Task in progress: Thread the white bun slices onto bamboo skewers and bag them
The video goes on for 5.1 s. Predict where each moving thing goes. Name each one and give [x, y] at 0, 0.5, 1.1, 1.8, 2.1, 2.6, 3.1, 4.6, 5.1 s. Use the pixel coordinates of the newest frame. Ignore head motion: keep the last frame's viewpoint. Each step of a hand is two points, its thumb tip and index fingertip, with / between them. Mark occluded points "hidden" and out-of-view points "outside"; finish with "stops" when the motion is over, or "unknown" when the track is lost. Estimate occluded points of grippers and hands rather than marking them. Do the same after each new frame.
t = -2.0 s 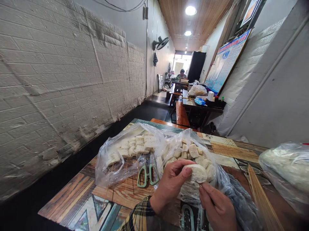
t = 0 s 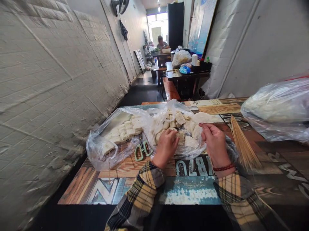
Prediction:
oval white bun slice: [201, 118] [200, 118] [189, 126] [174, 142] [174, 142] [174, 143] [173, 142] [175, 140] [176, 140]
oblong white bun slice: [181, 138] [183, 137] [171, 131] [162, 128] [162, 128] [161, 130] [162, 127] [167, 130] [166, 130]
thin bamboo skewer: hidden hidden [191, 134] [178, 148] [178, 149] [178, 150] [177, 148] [178, 147] [179, 146]
left hand: [178, 137]/[179, 134] [181, 144]/[182, 136] [169, 129]/[170, 125] [162, 127]/[163, 123] [161, 128]/[161, 123] [159, 129]/[160, 125] [161, 127]/[161, 124] [167, 130]/[168, 125] [159, 128]/[165, 123]
right hand: [203, 125]/[198, 126] [200, 125]/[196, 126] [192, 134]/[189, 138] [179, 149]/[179, 155] [180, 149]/[179, 156] [180, 151]/[179, 156] [179, 149]/[178, 154] [180, 147]/[180, 152] [180, 146]/[180, 152]

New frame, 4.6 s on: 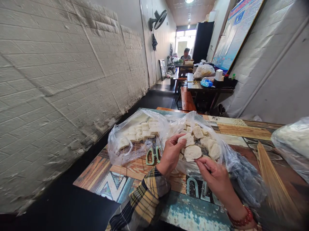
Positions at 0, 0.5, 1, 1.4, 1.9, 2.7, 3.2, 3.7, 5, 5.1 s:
oval white bun slice: [193, 152] [192, 152] [187, 152] [195, 153] [195, 155] [198, 157] [194, 151] [221, 143] hidden hidden
oblong white bun slice: [187, 140] [186, 140] [180, 138] [179, 139] [184, 142] [188, 144] [189, 138] [218, 130] hidden hidden
thin bamboo skewer: [195, 160] [196, 160] [193, 159] [201, 161] [203, 163] [204, 165] [198, 160] [221, 152] hidden hidden
left hand: [188, 140]/[188, 135] [181, 136]/[185, 132] [181, 137]/[185, 135] [186, 142]/[188, 136] [188, 143]/[191, 138] [190, 144]/[194, 140] [188, 138]/[190, 135] [184, 136]/[186, 134] [187, 142]/[186, 135] [189, 144]/[189, 138]
right hand: [198, 162]/[195, 167] [198, 161]/[195, 167] [196, 164]/[192, 165] [201, 164]/[197, 166] [201, 164]/[202, 175] [201, 164]/[204, 178] [199, 160]/[198, 169] [221, 152]/[219, 162] unknown

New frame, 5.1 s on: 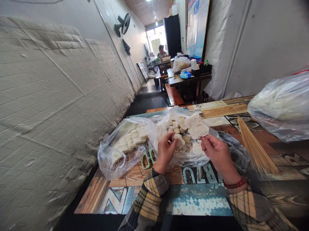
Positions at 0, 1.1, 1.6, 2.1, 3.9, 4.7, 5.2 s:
oval white bun slice: hidden [199, 131] [197, 132] [195, 135] [193, 140] stops
oblong white bun slice: hidden [194, 120] [190, 123] [189, 125] [187, 134] stops
thick white bun slice: [178, 140] [175, 140] [174, 136] [168, 132] [193, 158] [159, 143] [153, 136]
scissors with pale green handles: [147, 158] [147, 158] [147, 158] [147, 158] [147, 158] [147, 158] [172, 181]
left hand: [176, 140]/[175, 133] [173, 138]/[171, 132] [171, 137]/[170, 132] [164, 134]/[167, 131] [188, 161]/[195, 150] [151, 147]/[159, 134] [148, 136]/[153, 132]

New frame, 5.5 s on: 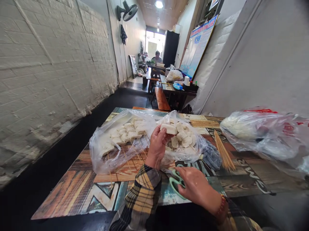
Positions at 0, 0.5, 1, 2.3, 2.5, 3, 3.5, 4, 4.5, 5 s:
thick white bun slice: [168, 129] [179, 134] [175, 135] [180, 139] [181, 140] [181, 144] [176, 139] [172, 135] stops
scissors with pale green handles: [176, 180] [206, 167] [192, 156] [192, 157] [192, 158] [193, 159] [195, 161] [181, 174] [183, 176] [183, 176]
left hand: [166, 128]/[167, 126] [181, 136]/[178, 130] [178, 136]/[173, 131] [181, 140]/[177, 136] [183, 141]/[179, 137] [183, 144]/[181, 141] [178, 140]/[174, 134] [174, 138]/[169, 132] [174, 139]/[171, 135] [172, 138]/[168, 134]
right hand: [181, 184]/[175, 172] [205, 176]/[200, 162] [190, 163]/[188, 146] [191, 162]/[187, 150] [191, 163]/[188, 148] [191, 162]/[187, 151] [193, 164]/[190, 155] [191, 178]/[181, 173] [192, 150]/[191, 151] [195, 149]/[192, 152]

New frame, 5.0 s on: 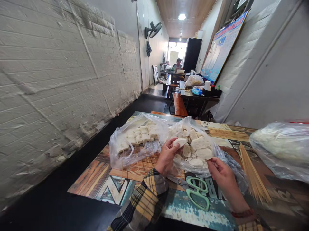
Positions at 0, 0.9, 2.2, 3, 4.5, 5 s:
oval white bun slice: [204, 153] [191, 163] [191, 162] hidden [190, 162] [191, 162]
oblong white bun slice: [198, 144] [183, 152] [185, 151] hidden [184, 152] [185, 153]
thin bamboo skewer: [207, 161] [194, 169] [194, 168] hidden [192, 168] [193, 168]
left hand: [181, 144]/[178, 139] [176, 139]/[173, 137] [182, 143]/[179, 139] [180, 141]/[180, 140] stops
right hand: [208, 161]/[205, 164] [194, 169]/[193, 178] [195, 169]/[196, 179] unknown

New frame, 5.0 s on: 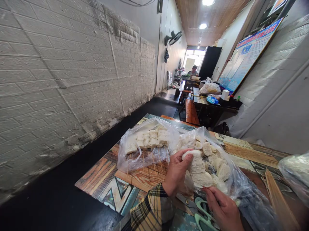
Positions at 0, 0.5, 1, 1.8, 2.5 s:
right hand: [205, 190]/[206, 203] [206, 190]/[207, 203] [206, 189]/[207, 205] [204, 190]/[199, 193] [205, 189]/[205, 202]

